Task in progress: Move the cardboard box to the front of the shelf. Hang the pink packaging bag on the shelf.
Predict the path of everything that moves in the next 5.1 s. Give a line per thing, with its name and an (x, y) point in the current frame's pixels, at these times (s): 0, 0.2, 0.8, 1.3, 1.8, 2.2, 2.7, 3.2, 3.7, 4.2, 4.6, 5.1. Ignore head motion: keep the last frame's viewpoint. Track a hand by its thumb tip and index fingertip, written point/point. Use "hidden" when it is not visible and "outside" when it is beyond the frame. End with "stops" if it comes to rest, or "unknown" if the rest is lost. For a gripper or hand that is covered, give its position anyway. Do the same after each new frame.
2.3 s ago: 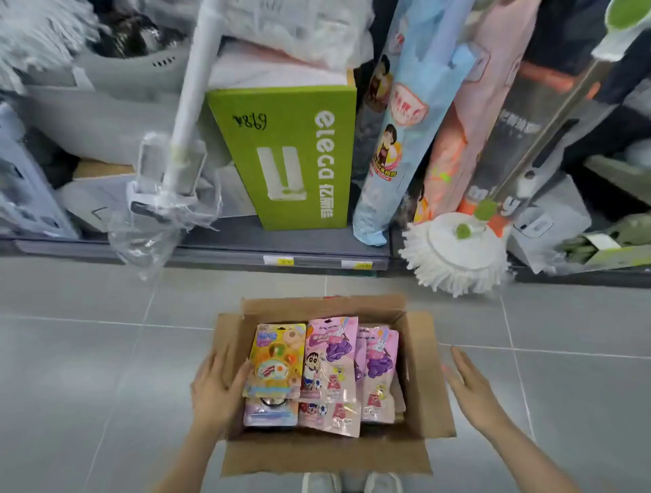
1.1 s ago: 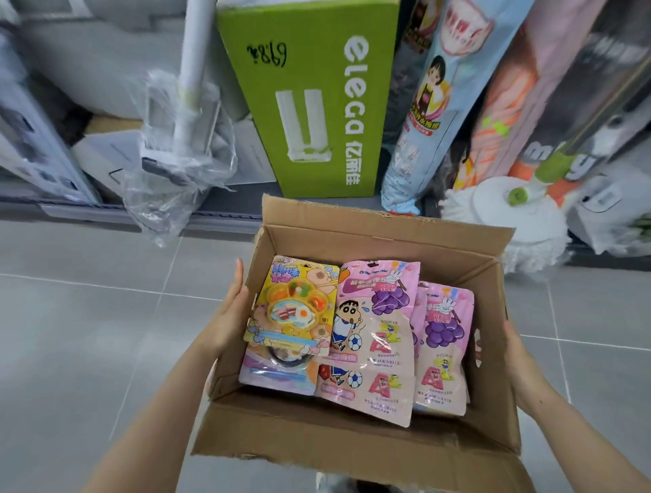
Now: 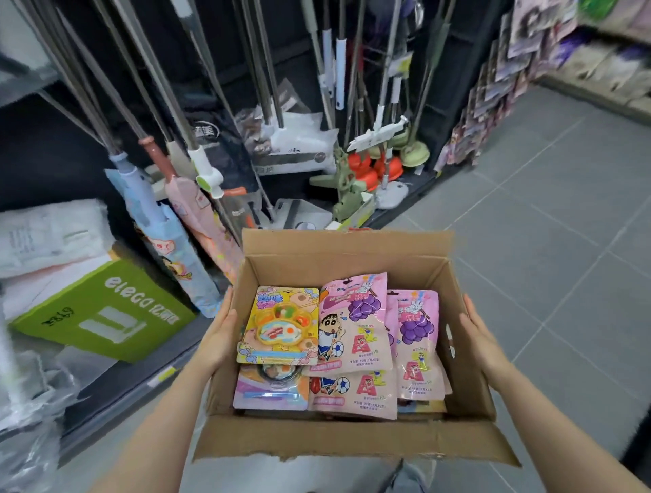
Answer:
open cardboard box: (348, 348) (421, 317) (548, 221) (603, 166) (645, 132) (622, 117) (572, 144) (520, 184) stops
pink cartoon candy bag: (352, 323) (423, 298) (551, 208) (605, 156) (643, 124) (618, 110) (564, 137) (514, 177) (520, 170) (520, 170) (510, 180) (516, 170)
pink cartoon candy bag: (354, 392) (428, 361) (550, 250) (611, 189) outside (642, 129) (589, 152) (534, 191) stops
pink cartoon candy bag: (417, 344) (487, 321) (607, 236) outside outside outside (596, 126) (538, 167) (537, 154) stops
left hand: (237, 306)/(232, 286) (309, 276)/(303, 257) (460, 170)/(455, 158) (521, 131)/(508, 125) (563, 116)/(547, 113) (556, 110)/(540, 109) (528, 150)/(513, 148) (487, 193)/(477, 190) (490, 189)/(480, 188) (535, 149)/(523, 152) (512, 183)/(499, 188) (516, 175)/(500, 180)
right hand: (460, 311)/(463, 291) (532, 291)/(532, 273) outside outside outside outside (596, 127)/(584, 117) (537, 167)/(528, 157) (540, 159)/(535, 152) (561, 147)/(555, 148) (517, 181)/(514, 181) (527, 172)/(523, 168)

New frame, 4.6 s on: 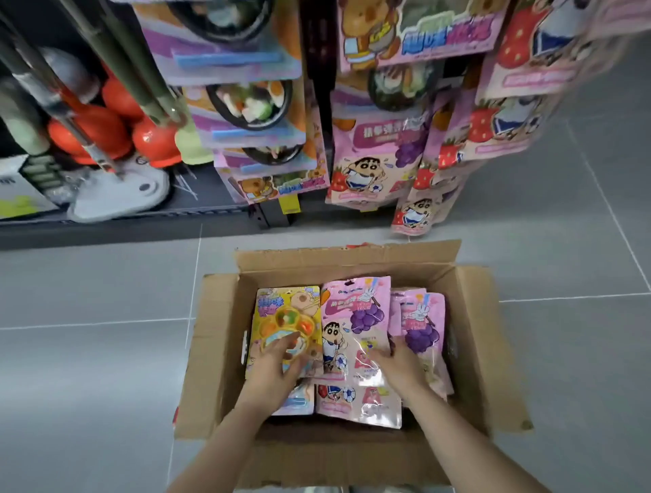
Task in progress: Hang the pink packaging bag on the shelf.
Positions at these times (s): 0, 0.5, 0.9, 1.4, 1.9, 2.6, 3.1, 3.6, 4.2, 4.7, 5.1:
pink cartoon candy bag: (355, 330) (355, 325) (288, 340) (287, 331) (184, 56) hidden hidden hidden hidden hidden hidden
pink cartoon candy bag: (358, 405) (358, 405) (363, 359) (372, 357) outside hidden hidden hidden hidden hidden hidden
left hand: (307, 351)/(298, 334) (338, 339)/(315, 316) (285, 355)/(264, 341) (283, 344)/(243, 292) (139, 133)/outside unknown
right hand: (363, 347)/(379, 338) (378, 352)/(390, 331) (380, 350)/(397, 330) (384, 337)/(389, 322) outside unknown

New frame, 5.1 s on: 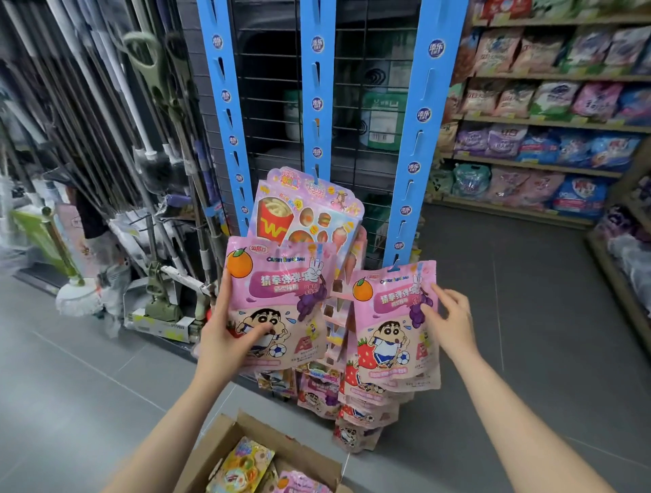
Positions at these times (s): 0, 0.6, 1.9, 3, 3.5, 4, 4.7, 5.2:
pink cartoon candy bag: (277, 303) (382, 279) (403, 296) (408, 297) (425, 290) (410, 285) (399, 290) (399, 287)
pink cartoon candy bag: (395, 322) (391, 361) stops
left hand: (271, 325)/(228, 267) (371, 298)/(328, 233) (320, 261)/(325, 223) (382, 241)/(385, 230) (411, 227)/(406, 215) (401, 226)/(399, 210) (384, 253)/(379, 240) (318, 298)/(320, 288)
right hand: (422, 302)/(430, 283) (394, 280)/(427, 250) (416, 276)/(436, 241) (421, 273)/(439, 241) (440, 273)/(458, 234) (422, 260)/(441, 226) (410, 287)/(431, 249) (391, 295)/(392, 282)

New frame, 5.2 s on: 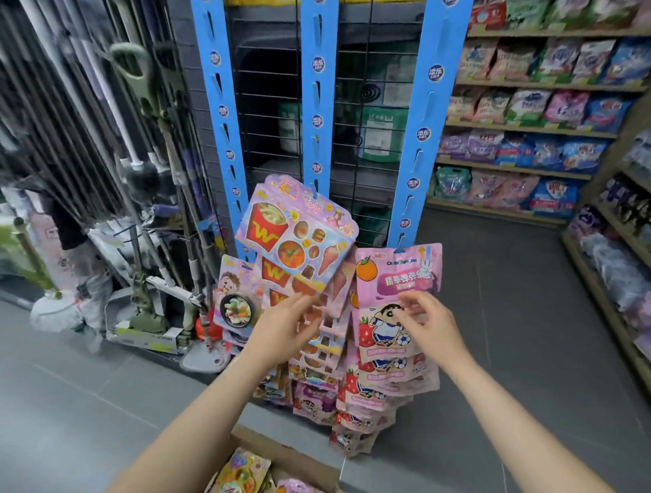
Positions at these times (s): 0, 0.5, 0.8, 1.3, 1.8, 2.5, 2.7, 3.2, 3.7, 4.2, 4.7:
pink cartoon candy bag: (297, 487) (297, 487) (297, 487) (297, 487) outside outside outside (240, 492) (241, 442) (287, 410) (301, 357)
left hand: (322, 316)/(322, 305) (209, 371)/(215, 363) (206, 407)/(214, 399) (250, 480)/(249, 482) outside (239, 485)/(238, 483) (239, 485)/(238, 482) (236, 482)/(237, 477) (232, 430)/(233, 427) (266, 394)/(271, 385) (268, 354)/(266, 328)
right hand: (393, 311)/(394, 297) (281, 402)/(284, 394) (258, 469)/(269, 462) outside outside outside outside outside outside outside outside

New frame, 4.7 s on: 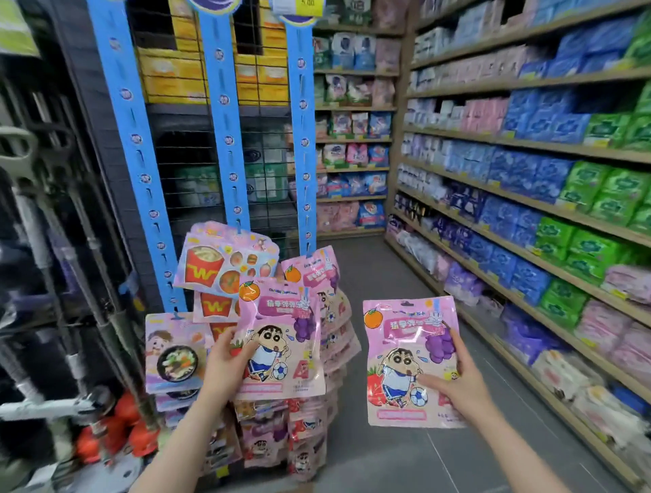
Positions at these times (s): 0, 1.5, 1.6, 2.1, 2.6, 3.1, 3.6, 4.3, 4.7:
pink cartoon candy bag: (278, 338) (218, 277) (222, 277) (287, 224) (305, 222) (308, 239) (329, 233) (326, 238) (323, 237)
pink cartoon candy bag: (414, 362) (321, 270) (321, 270) (326, 288) stops
left hand: (261, 337)/(246, 328) (203, 282)/(193, 281) (207, 283)/(197, 281) (269, 226)/(260, 215) (284, 217)/(280, 210) (290, 237)/(274, 232) (318, 259)/(318, 261) (297, 263)/(290, 263) (262, 267)/(258, 266)
right hand: (416, 382)/(443, 324) (333, 276)/(336, 243) (333, 278)/(336, 243) (356, 256)/(363, 231) (366, 263)/(374, 240) (329, 254)/(333, 218) (357, 225)/(346, 205) (359, 223)/(352, 212) (345, 241)/(334, 230)

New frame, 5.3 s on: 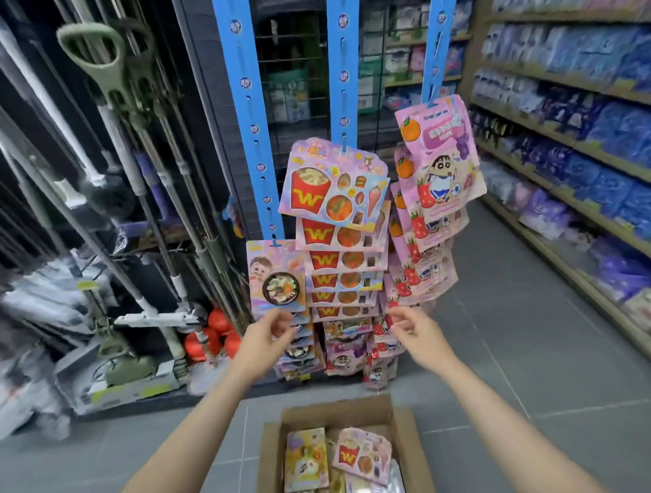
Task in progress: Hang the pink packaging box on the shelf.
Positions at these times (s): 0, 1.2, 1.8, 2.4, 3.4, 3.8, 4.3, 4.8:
pink fast-food gummy box: (362, 454) (361, 453) (338, 452) (326, 454) (306, 371) (316, 323) (418, 389) (398, 286)
pink and blue fast-food gummy box: (378, 483) (378, 483) (378, 483) outside (401, 402) (405, 336) (479, 319) (420, 211)
left hand: (293, 329)/(294, 324) (345, 449)/(336, 434) (326, 453)/(322, 425) (310, 453)/(305, 430) (291, 362)/(296, 341) (318, 307)/(323, 292) (400, 302)/(402, 291) (341, 211)/(340, 209)
right hand: (392, 327)/(384, 312) (373, 458)/(384, 466) (358, 476)/(362, 469) (370, 467)/(372, 457) (414, 386)/(416, 393) (434, 307)/(433, 315) (515, 262)/(519, 274) (465, 229)/(464, 216)

